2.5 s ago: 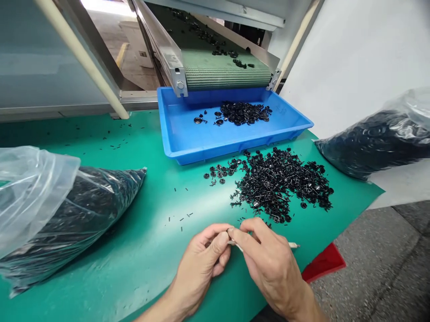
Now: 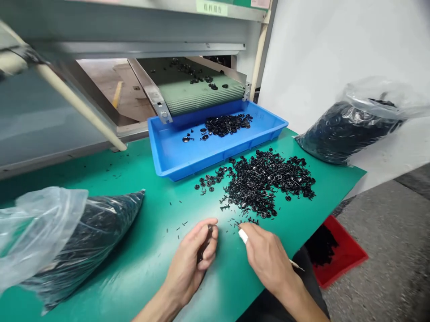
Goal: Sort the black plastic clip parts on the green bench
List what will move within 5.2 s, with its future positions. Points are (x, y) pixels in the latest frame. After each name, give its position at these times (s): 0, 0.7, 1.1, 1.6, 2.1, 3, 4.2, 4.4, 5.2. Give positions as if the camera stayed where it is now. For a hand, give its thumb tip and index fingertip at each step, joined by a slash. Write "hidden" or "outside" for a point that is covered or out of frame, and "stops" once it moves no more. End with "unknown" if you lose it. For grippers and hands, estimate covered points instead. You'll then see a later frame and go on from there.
white-handled trimming knife: (272, 248) (276, 255) (279, 254) (305, 250) (304, 242) hidden (308, 248) (309, 249) (282, 252)
handful of black plastic clips: (204, 245) outside hidden hidden hidden hidden hidden hidden hidden
small bunch of black plastic offcuts: (247, 221) (247, 221) (247, 221) (255, 223) (230, 220) (191, 215) hidden hidden (180, 223)
left hand: (211, 225)/(216, 224) outside outside (248, 240)/(262, 236) (222, 221)/(231, 218) (189, 193)/(194, 188) (200, 223)/(208, 215) (197, 224)/(205, 215) (248, 305)/(252, 303)
right hand: (250, 233)/(239, 233) (250, 239)/(241, 232) (251, 236)/(239, 233) (293, 234)/(276, 220) (293, 228)/(276, 218) (287, 230)/(274, 220) (288, 234)/(274, 223) (287, 234)/(274, 223) (267, 242)/(250, 244)

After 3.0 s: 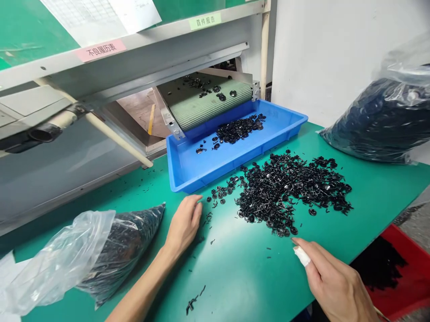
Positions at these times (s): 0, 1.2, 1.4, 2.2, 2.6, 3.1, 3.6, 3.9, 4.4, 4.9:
white-handled trimming knife: hidden (342, 283) (343, 285) (303, 285) (300, 263) (303, 264) (302, 267) (294, 278) (286, 280) (290, 283)
small bunch of black plastic offcuts: (203, 228) hidden hidden (192, 238) stops
black round clip: hidden hidden hidden hidden hidden (231, 234) (242, 262) stops
left hand: (199, 207)/(204, 201) (211, 238)/(219, 230) (208, 239)/(216, 230) outside (217, 253)/(216, 247) (230, 241)/(230, 239) (245, 272)/(242, 264) (244, 263)/(242, 251) (243, 263)/(242, 256) (245, 265)/(243, 256)
right hand: (310, 255)/(293, 240) (313, 260)/(293, 243) (311, 261)/(293, 244) (283, 268)/(263, 267) (278, 250)/(259, 244) (279, 245)/(261, 237) (283, 250)/(262, 240) (282, 264)/(258, 251) (272, 273)/(251, 262) (274, 275)/(254, 264)

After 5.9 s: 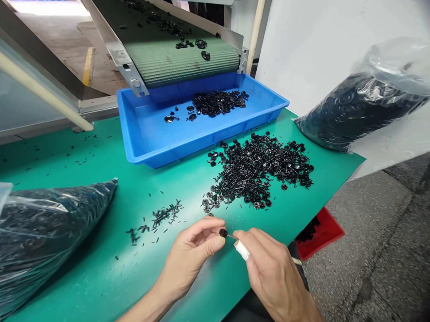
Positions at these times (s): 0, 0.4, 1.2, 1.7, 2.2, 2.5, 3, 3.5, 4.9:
white-handled trimming knife: (266, 250) (264, 252) (263, 240) (245, 233) (246, 239) (250, 241) (249, 251) (243, 229) (248, 240)
black round clip: (210, 215) (210, 215) (210, 215) (211, 216) (204, 227) (208, 229) (208, 232) hidden hidden
black round clip: hidden hidden hidden hidden (205, 210) (205, 210) (205, 210) (205, 209) (205, 227)
left hand: (223, 237)/(224, 226) (226, 239)/(224, 233) (216, 233)/(216, 236) (194, 222)/(201, 227) (203, 226)/(213, 231) (207, 230)/(213, 238) (213, 234)/(217, 241) (188, 225)/(198, 241) (205, 226)/(212, 222)
right hand: (253, 247)/(232, 238) (245, 245)/(229, 237) (247, 235)/(239, 244) (222, 221)/(209, 218) (234, 237)/(214, 222) (229, 235)/(215, 232) (231, 242)/(222, 255) (217, 218)/(211, 220) (225, 232)/(213, 229)

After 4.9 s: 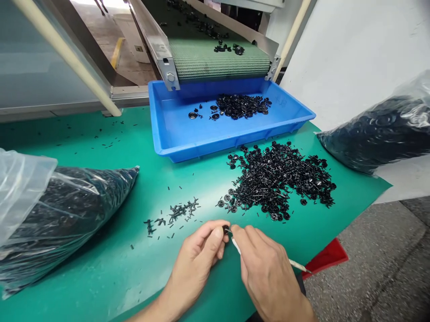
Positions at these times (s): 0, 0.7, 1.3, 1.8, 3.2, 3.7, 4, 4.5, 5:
white-handled trimming knife: (269, 251) (265, 245) (259, 234) (260, 256) (268, 235) (264, 250) (263, 258) (271, 254) (264, 247)
black round clip: hidden hidden (224, 212) (220, 224) hidden hidden hidden hidden hidden
black round clip: hidden hidden hidden hidden (234, 209) (229, 228) (222, 227) (226, 228) (219, 230)
left hand: (225, 229)/(230, 226) (220, 230)/(226, 242) (214, 224)/(222, 228) (216, 221)/(223, 220) (217, 226)/(224, 240) (223, 224)/(231, 228) (220, 223)/(227, 226) (226, 229)/(229, 226) (223, 228)/(225, 232)
right hand: (245, 239)/(231, 234) (249, 230)/(241, 240) (234, 216)/(227, 217) (246, 247)/(222, 225) (246, 215)/(235, 210) (241, 231)/(231, 234) (244, 246)/(219, 231) (246, 243)/(229, 227) (248, 232)/(238, 240)

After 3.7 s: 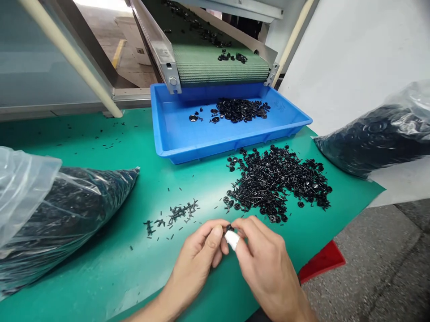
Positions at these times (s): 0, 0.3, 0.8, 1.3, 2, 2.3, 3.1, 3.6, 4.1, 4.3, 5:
white-handled trimming knife: (262, 251) (261, 259) (269, 255) (262, 249) (261, 240) (257, 254) (267, 252) (270, 262) (260, 260) (264, 244) (260, 214)
black round clip: (228, 229) (221, 229) (225, 230) (218, 231) hidden hidden hidden hidden hidden hidden hidden
black round clip: hidden hidden hidden hidden (227, 217) (224, 228) (225, 230) (228, 234) (226, 233) (221, 229) hidden
left hand: (222, 226)/(230, 229) (219, 225)/(226, 227) (225, 230)/(227, 228) (222, 229)/(224, 233) (220, 220)/(227, 231) (224, 227)/(228, 225) (223, 232)/(225, 226) (226, 233)/(227, 233) (227, 234)/(229, 233) (224, 229)/(226, 232) (217, 220)/(222, 229)
right hand: (240, 232)/(230, 236) (243, 247)/(218, 232) (244, 245)/(228, 228) (247, 234)/(236, 241) (239, 220)/(229, 222) (241, 238)/(222, 241) (248, 244)/(230, 231) (245, 245)/(232, 231) (243, 247)/(235, 260) (250, 235)/(241, 242) (237, 205)/(230, 207)

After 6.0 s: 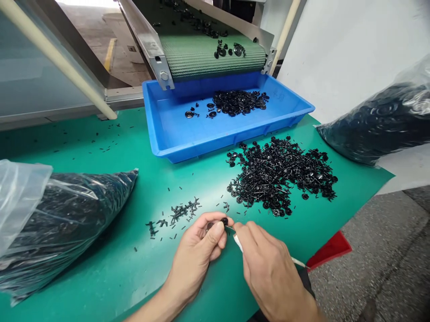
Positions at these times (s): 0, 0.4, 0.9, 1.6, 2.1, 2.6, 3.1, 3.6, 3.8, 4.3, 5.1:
white-handled trimming knife: (266, 248) (273, 248) (263, 255) (269, 231) (270, 246) (267, 252) (260, 262) (258, 261) (256, 257) (268, 211) (266, 251)
black round clip: hidden hidden hidden hidden hidden hidden hidden hidden hidden (232, 189) (221, 220)
left hand: (223, 221)/(227, 219) (224, 224)/(227, 221) (231, 227)/(231, 224) (223, 219)/(231, 228) (225, 223)/(230, 217) (226, 224)/(228, 224) (222, 224)/(223, 224) (222, 223)/(224, 224) (225, 226)/(227, 226) (215, 217)/(222, 222) (221, 217)/(225, 214)
right hand: (249, 237)/(235, 238) (246, 236)/(233, 236) (249, 237)/(242, 247) (242, 218)/(228, 218) (249, 233)/(234, 224) (242, 234)/(236, 248) (236, 242)/(225, 222) (239, 239)/(226, 223) (241, 237)/(231, 245) (243, 197)/(237, 197) (248, 236)/(231, 227)

